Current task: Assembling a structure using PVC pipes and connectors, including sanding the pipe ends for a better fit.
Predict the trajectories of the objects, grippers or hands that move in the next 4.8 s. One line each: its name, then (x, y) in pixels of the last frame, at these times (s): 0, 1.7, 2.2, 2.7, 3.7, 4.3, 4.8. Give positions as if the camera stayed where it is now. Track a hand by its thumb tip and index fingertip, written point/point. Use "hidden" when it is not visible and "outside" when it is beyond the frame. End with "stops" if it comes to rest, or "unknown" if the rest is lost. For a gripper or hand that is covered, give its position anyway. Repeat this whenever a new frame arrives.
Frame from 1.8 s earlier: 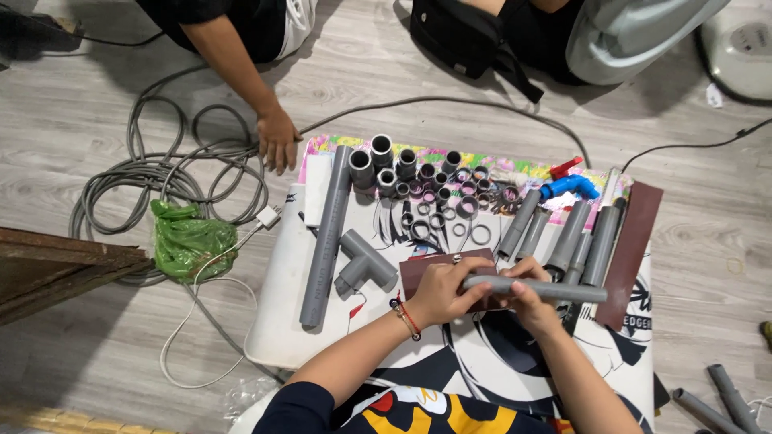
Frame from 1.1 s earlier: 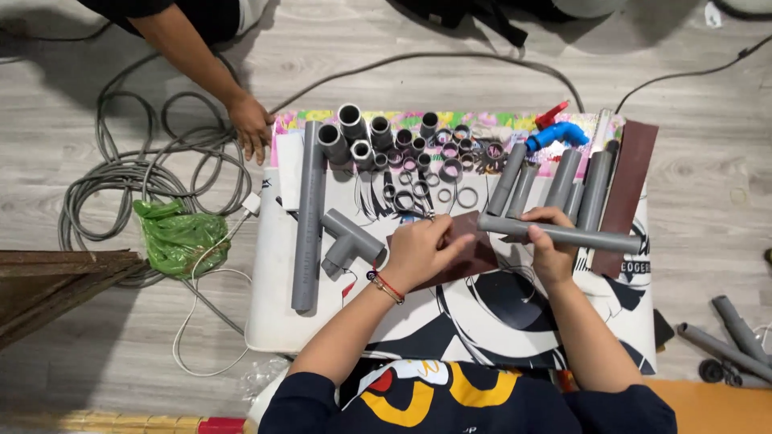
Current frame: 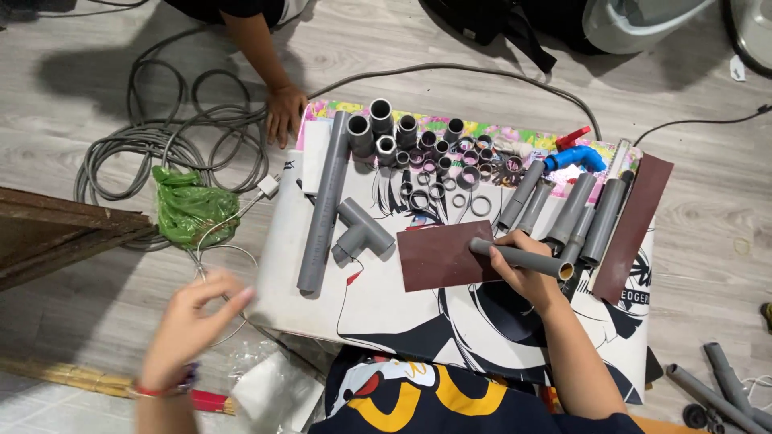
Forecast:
gray PVC pipe: (521, 258) (515, 264) (523, 286) (527, 277) (563, 252) (511, 279) (516, 279)
right hand: (490, 253)/(498, 249) (485, 253)/(493, 249) (486, 265)/(485, 253) (482, 266)/(492, 256) (505, 238)/(504, 237) (474, 254)/(484, 253) (477, 254)/(488, 258)

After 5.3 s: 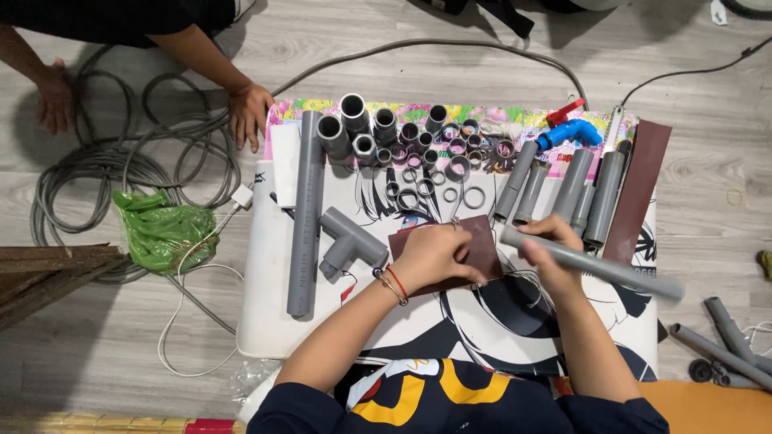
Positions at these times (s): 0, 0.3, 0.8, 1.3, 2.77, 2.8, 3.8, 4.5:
gray PVC pipe: (590, 263) (572, 245) (573, 250) (519, 263) (567, 239) (559, 237) (515, 233) (514, 256)
left hand: (479, 285)/(456, 259) (501, 275)/(483, 250) (494, 265)/(490, 233) (471, 289)/(459, 242) stops
right hand: (524, 242)/(522, 232) (530, 240)/(516, 236) (522, 245)/(513, 239) (481, 244)/(493, 254) (569, 217)/(550, 243) (547, 218)/(534, 244) (481, 224)/(492, 248) (480, 237)/(493, 260)

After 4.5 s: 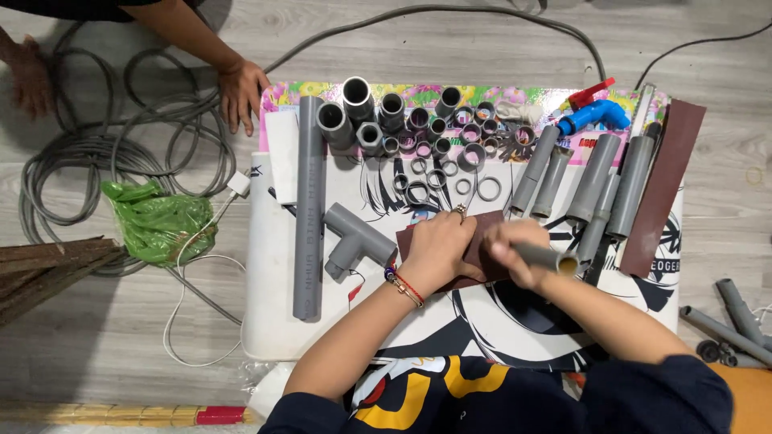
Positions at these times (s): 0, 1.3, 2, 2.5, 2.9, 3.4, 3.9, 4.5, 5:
gray PVC pipe: (534, 253) (534, 266) (539, 250) (537, 238) (548, 262) (549, 232) (570, 254) (577, 219) (546, 234)
right hand: (497, 234)/(509, 256) (498, 252)/(508, 270) (499, 246)/(515, 263) (495, 233)/(516, 250) (508, 248)/(520, 265) (509, 234)/(521, 252) (540, 254)/(542, 270) (536, 215)/(544, 239) (502, 217)/(517, 248)

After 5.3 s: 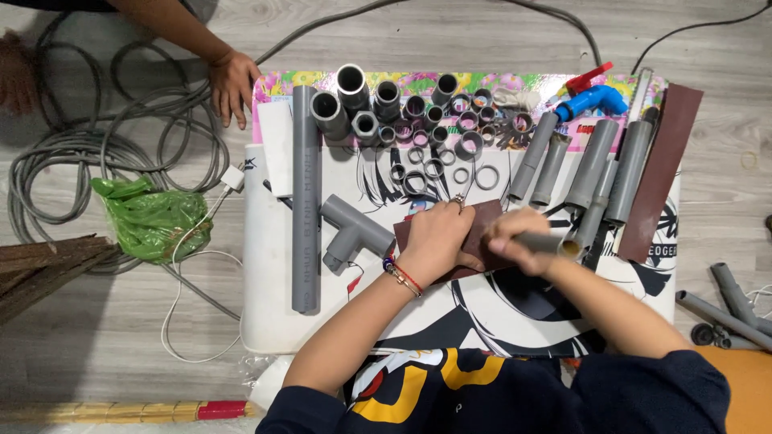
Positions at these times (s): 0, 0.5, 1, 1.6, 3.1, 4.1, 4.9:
gray PVC pipe: (534, 241) (516, 229) (534, 220) (597, 219) (589, 249) (588, 230) (536, 200)
left hand: (475, 272)/(463, 225) (477, 273)/(463, 224) (477, 272)/(465, 224) (479, 272)/(464, 224) (509, 246)/(508, 248) (480, 199)/(476, 209) (473, 211)/(459, 178)
right hand: (489, 236)/(511, 255) (484, 223)/(509, 241) (498, 214)/(505, 237) (573, 205)/(567, 229) (582, 239)/(564, 232) (581, 225)/(580, 211) (629, 198)/(594, 176)

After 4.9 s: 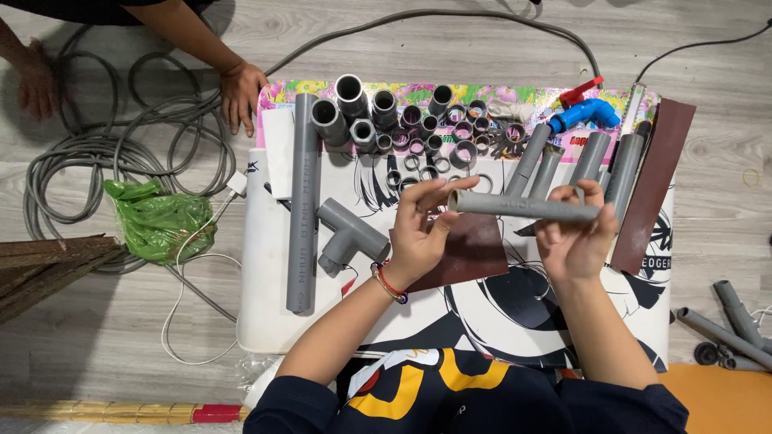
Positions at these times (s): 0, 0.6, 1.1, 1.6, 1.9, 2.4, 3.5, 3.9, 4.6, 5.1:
gray PVC pipe: (526, 207) (514, 220) (516, 211) (513, 239) (541, 238) (542, 250) (555, 250) (552, 264) (552, 249) (562, 239)
left hand: (460, 214)/(446, 182) (473, 252)/(444, 222) (459, 217)/(427, 174) (483, 228)/(478, 190) (502, 270)/(492, 199) (475, 278)/(464, 235) stops
right hand: (615, 206)/(582, 184) (576, 193)/(556, 197) (579, 210)/(577, 196) (531, 259)/(509, 224) (534, 251)/(511, 207) (523, 250)/(500, 232) (521, 248)/(495, 235) (521, 258)/(493, 244) (535, 252)/(523, 229) (498, 239)/(491, 223)

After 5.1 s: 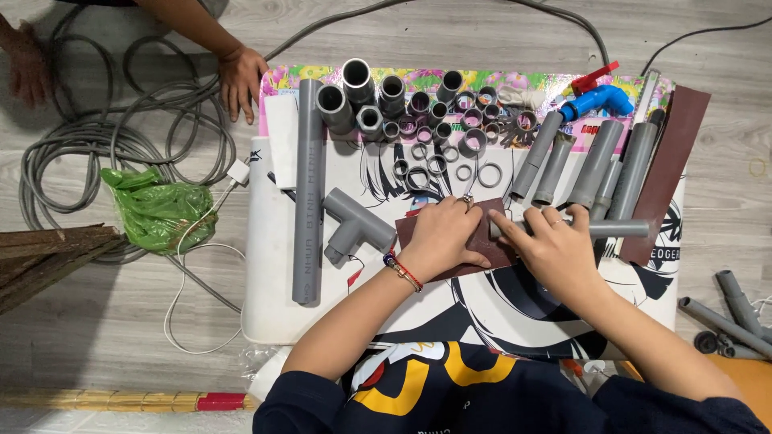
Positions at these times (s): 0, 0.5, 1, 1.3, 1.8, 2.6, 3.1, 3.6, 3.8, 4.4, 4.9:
gray PVC pipe: (573, 229) (573, 215) (589, 215) (596, 217) (577, 200) (585, 214) (550, 220) (554, 245) (560, 248) (561, 250) (590, 266)
short maroon sandpaper sheet: (456, 240) (455, 239) (455, 240) (457, 241) (455, 243) (456, 246) (441, 254) stops
left hand: (483, 266)/(471, 220) (484, 266)/(472, 220) (484, 268)/(471, 220) (488, 268)/(472, 221) (484, 267)/(473, 221) (512, 250)/(496, 218) (466, 224)/(468, 226) (463, 227)/(472, 229) (470, 235)/(473, 235) (473, 240)/(475, 230) (479, 241)/(473, 231)
right hand: (506, 229)/(499, 212) (518, 223)/(499, 219) (531, 232)/(514, 226) (544, 227)/(529, 203) (511, 215)/(497, 203) (525, 231)/(504, 223) (576, 228)/(608, 196) (612, 261)/(576, 239) (595, 257)/(565, 240) (591, 256)/(567, 241) (562, 273)/(542, 250)

